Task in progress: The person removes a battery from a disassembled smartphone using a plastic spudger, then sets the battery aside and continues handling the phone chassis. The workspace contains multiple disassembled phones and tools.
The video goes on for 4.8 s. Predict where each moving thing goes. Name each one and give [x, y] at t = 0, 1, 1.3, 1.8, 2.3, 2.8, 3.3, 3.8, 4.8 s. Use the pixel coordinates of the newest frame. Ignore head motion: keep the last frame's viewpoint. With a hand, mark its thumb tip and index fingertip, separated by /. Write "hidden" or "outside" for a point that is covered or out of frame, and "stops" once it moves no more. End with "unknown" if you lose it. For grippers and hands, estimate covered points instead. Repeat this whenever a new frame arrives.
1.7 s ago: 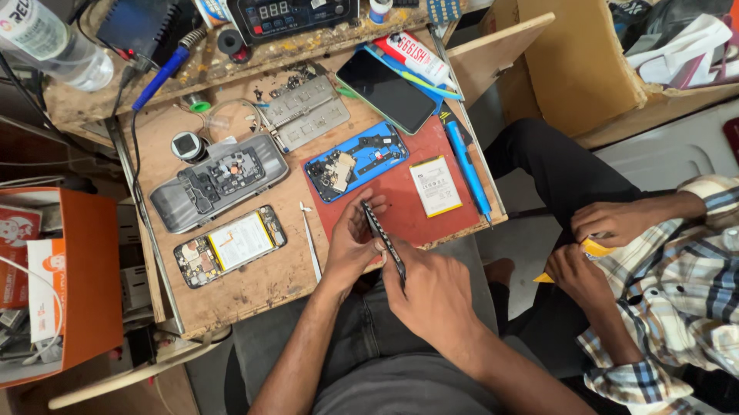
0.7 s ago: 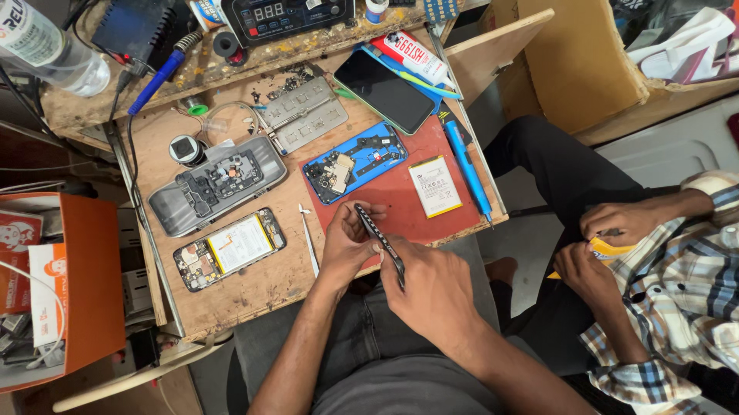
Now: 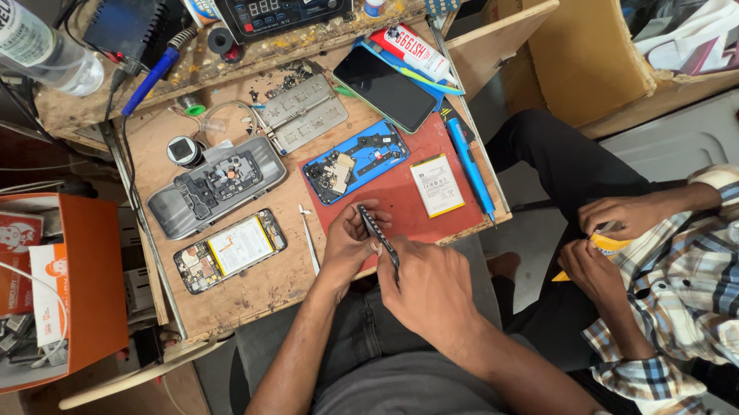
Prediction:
grey phone chassis with black rim: [380, 237] [395, 247] [412, 254] [401, 233] [400, 215] [374, 207] [398, 246] [387, 246] [391, 254]
left hand: [386, 242]/[376, 202] [399, 245]/[375, 215] [396, 258]/[389, 245] [391, 233]/[379, 203] [388, 212]/[379, 191] [351, 209]/[330, 200] [390, 257]/[366, 193] [393, 252]/[373, 193] [394, 246]/[378, 216]
right hand: [383, 255]/[396, 261] [413, 261]/[419, 258] [423, 266]/[423, 236] [408, 226]/[411, 213] [396, 207]/[407, 185] [412, 233]/[418, 214] [414, 265]/[416, 250] [393, 267]/[392, 254] [403, 275]/[401, 261]

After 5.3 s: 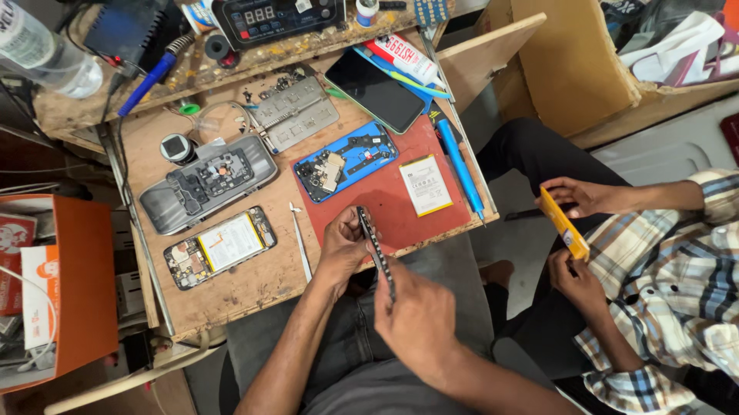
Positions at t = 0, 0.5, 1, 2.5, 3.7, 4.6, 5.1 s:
grey phone chassis with black rim: [376, 251] [384, 248] [378, 238] [372, 248] [370, 244] [383, 229] [382, 230]
left hand: [383, 242]/[368, 222] [348, 233]/[360, 219] [312, 200]/[383, 208] [314, 210]/[370, 217] [305, 208]/[371, 209] [366, 222]/[375, 211] [371, 230]/[377, 223]
right hand: [381, 278]/[385, 259] [412, 252]/[419, 246] [387, 211]/[390, 195] [329, 212]/[340, 214] [347, 182]/[337, 188] [394, 218]/[396, 219] [351, 266]/[369, 257]

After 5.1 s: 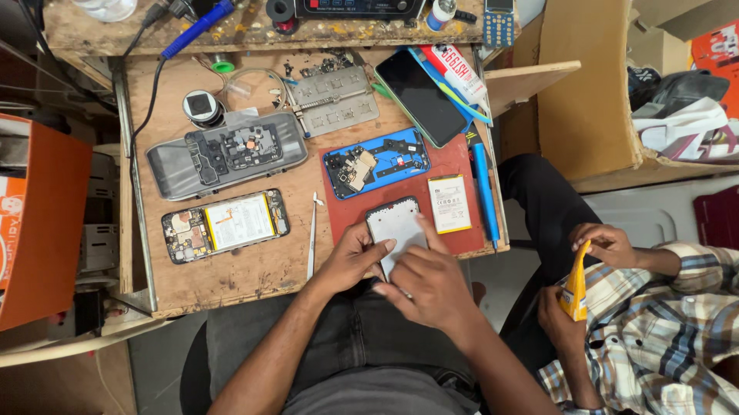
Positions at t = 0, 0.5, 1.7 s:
left hand: [392, 244]/[397, 237] [390, 246]/[393, 246] [400, 272]/[400, 248]
right hand: [377, 283]/[397, 277] [359, 299]/[382, 273] [408, 256]/[387, 236]

